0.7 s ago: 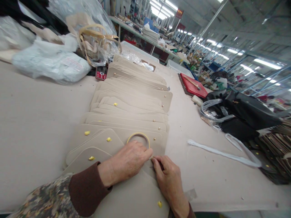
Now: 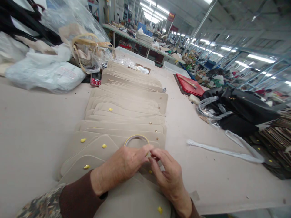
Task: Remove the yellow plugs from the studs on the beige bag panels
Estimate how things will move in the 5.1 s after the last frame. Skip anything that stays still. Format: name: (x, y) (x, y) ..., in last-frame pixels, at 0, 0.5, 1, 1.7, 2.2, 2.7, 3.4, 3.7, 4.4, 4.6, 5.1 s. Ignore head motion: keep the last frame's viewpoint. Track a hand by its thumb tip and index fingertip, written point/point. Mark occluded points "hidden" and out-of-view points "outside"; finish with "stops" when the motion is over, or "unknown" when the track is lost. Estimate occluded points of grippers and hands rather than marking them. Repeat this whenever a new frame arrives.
yellow tape roll: (137, 145) (137, 144) (132, 134) (131, 133) (130, 130) (139, 142) (139, 142) (135, 135) (130, 130) (130, 130) (131, 128)
left hand: (147, 160)/(153, 149) (146, 158)/(144, 164) (141, 146)/(141, 148) (141, 147)/(140, 148) (138, 141)/(140, 143) (145, 154)/(153, 150) (148, 157)/(146, 163) (143, 147)/(145, 148) (138, 141)/(140, 142) (138, 141)/(140, 142) (139, 139)/(142, 139)
right hand: (155, 159)/(149, 155) (153, 157)/(150, 160) (154, 150)/(151, 152) (155, 151)/(151, 151) (153, 155)/(151, 159) (159, 157)/(155, 154) (154, 156)/(151, 159) (160, 154)/(160, 157) (157, 157)/(156, 158) (161, 159)/(160, 159) (157, 158)/(155, 161)

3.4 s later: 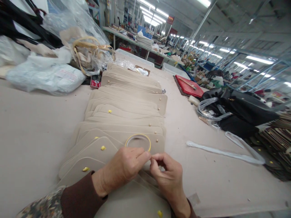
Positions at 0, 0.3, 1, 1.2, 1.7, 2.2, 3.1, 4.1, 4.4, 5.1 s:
yellow tape roll: (138, 144) (134, 137) (129, 132) (130, 132) (131, 130) (137, 136) (137, 142) (130, 130) (130, 130) (135, 131)
beige bag panel: hidden hidden hidden hidden hidden (121, 140) (121, 140) (121, 140) (121, 140) (119, 147)
left hand: (147, 160)/(145, 166) (142, 149)/(144, 150) (138, 143)/(139, 144) (138, 143)/(139, 144) (138, 141)/(141, 141) (141, 149)/(149, 145) (145, 154)/(146, 159) (138, 141)/(140, 143) (138, 141)/(139, 143) (141, 142)/(145, 143)
right hand: (153, 159)/(150, 162) (160, 156)/(159, 159) (157, 159)/(156, 160) (160, 161)/(159, 162) (157, 160)/(154, 163) (160, 156)/(157, 156) (153, 153)/(149, 154) (159, 149)/(160, 149) (159, 152)/(156, 151) (157, 159)/(155, 163)

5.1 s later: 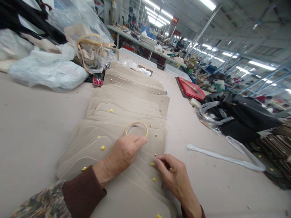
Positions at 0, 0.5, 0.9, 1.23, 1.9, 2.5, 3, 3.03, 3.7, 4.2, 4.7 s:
yellow tape roll: (136, 132) (139, 140) (138, 141) (136, 139) (136, 139) (136, 139) (138, 138) (139, 137) (139, 140) (136, 134) (131, 126)
beige bag panel: hidden (122, 139) (122, 139) (122, 139) (122, 139) (120, 143) (120, 148) (120, 148) hidden hidden hidden
left hand: (142, 144)/(146, 144) (146, 155)/(152, 146) (147, 155)/(147, 160) (144, 152)/(143, 156) (143, 153)/(143, 157) (142, 152)/(143, 157) (145, 152)/(146, 155) (145, 152)/(147, 154) (146, 154)/(150, 152) (145, 146)/(145, 148) (138, 138)/(140, 139)
right hand: (157, 162)/(155, 165) (153, 153)/(147, 153) (153, 152)/(151, 154) (159, 152)/(157, 153) (156, 155)/(156, 153) (155, 154)/(153, 156) (158, 154)/(159, 167) (159, 152)/(159, 164) (154, 155)/(148, 157) (159, 144)/(158, 146) (157, 144)/(154, 146)

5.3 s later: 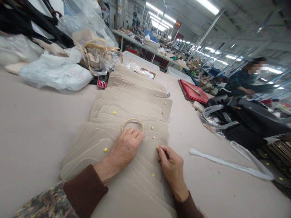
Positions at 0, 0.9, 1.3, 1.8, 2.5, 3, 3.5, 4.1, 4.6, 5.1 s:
yellow tape roll: (133, 129) (138, 135) (139, 137) (139, 140) (132, 141) (132, 142) (131, 142) (136, 141) (136, 140) (136, 138)
left hand: (141, 139)/(143, 141) (144, 148)/(153, 141) (146, 152)/(150, 148) (146, 153)/(145, 158) (139, 154)/(139, 159) (139, 156)/(139, 159) (139, 155)/(139, 158) (144, 153)/(152, 145) (143, 153)/(148, 149) (143, 150)/(144, 155)
right hand: (160, 149)/(157, 150) (158, 152)/(155, 146) (154, 151)/(147, 153) (156, 147)/(155, 150) (150, 160)/(148, 163) (148, 159)/(144, 159) (149, 161)/(145, 162) (152, 157)/(149, 154) (151, 153)/(145, 156) (149, 143)/(150, 147)

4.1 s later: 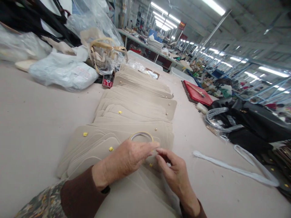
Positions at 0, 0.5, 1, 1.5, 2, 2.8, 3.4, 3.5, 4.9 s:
yellow tape roll: (141, 142) (142, 140) (142, 138) (133, 127) (132, 126) (133, 126) (143, 136) (143, 136) (138, 135)
beige bag panel: (122, 144) (122, 144) (122, 144) (122, 144) (122, 144) (121, 150) (120, 150) hidden hidden
left hand: (150, 154)/(158, 146) (149, 154)/(154, 150) (149, 151)/(150, 156) (142, 139)/(143, 141) (140, 137)/(141, 140) (142, 137)/(144, 139) (151, 151)/(156, 144) (151, 151)/(155, 147) (146, 148)/(146, 151)
right hand: (157, 158)/(154, 155) (156, 154)/(151, 157) (155, 144)/(155, 148) (153, 143)/(151, 146) (156, 147)/(154, 148) (155, 162)/(156, 169) (157, 151)/(152, 151) (157, 151)/(152, 152) (160, 150)/(160, 150)

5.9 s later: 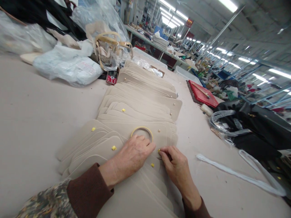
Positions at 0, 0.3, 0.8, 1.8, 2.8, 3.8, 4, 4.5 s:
yellow tape roll: (142, 136) (142, 137) (142, 137) (142, 136) (147, 138) (149, 140) (148, 140) (142, 134)
beige bag panel: (129, 137) (129, 137) (129, 137) (129, 137) (125, 149) stops
left hand: (147, 150)/(149, 153) (147, 150)/(149, 153) (147, 150)/(149, 153) (147, 149)/(149, 153) (153, 152)/(155, 155) (157, 157)/(155, 162) (155, 153)/(155, 157) (150, 148)/(150, 151)
right hand: (162, 152)/(160, 153) (164, 154)/(162, 157) (163, 152)/(158, 154) (164, 152)/(162, 152) (165, 169)/(160, 173) (162, 154)/(160, 158) (169, 149)/(167, 152) (165, 148)/(161, 151)

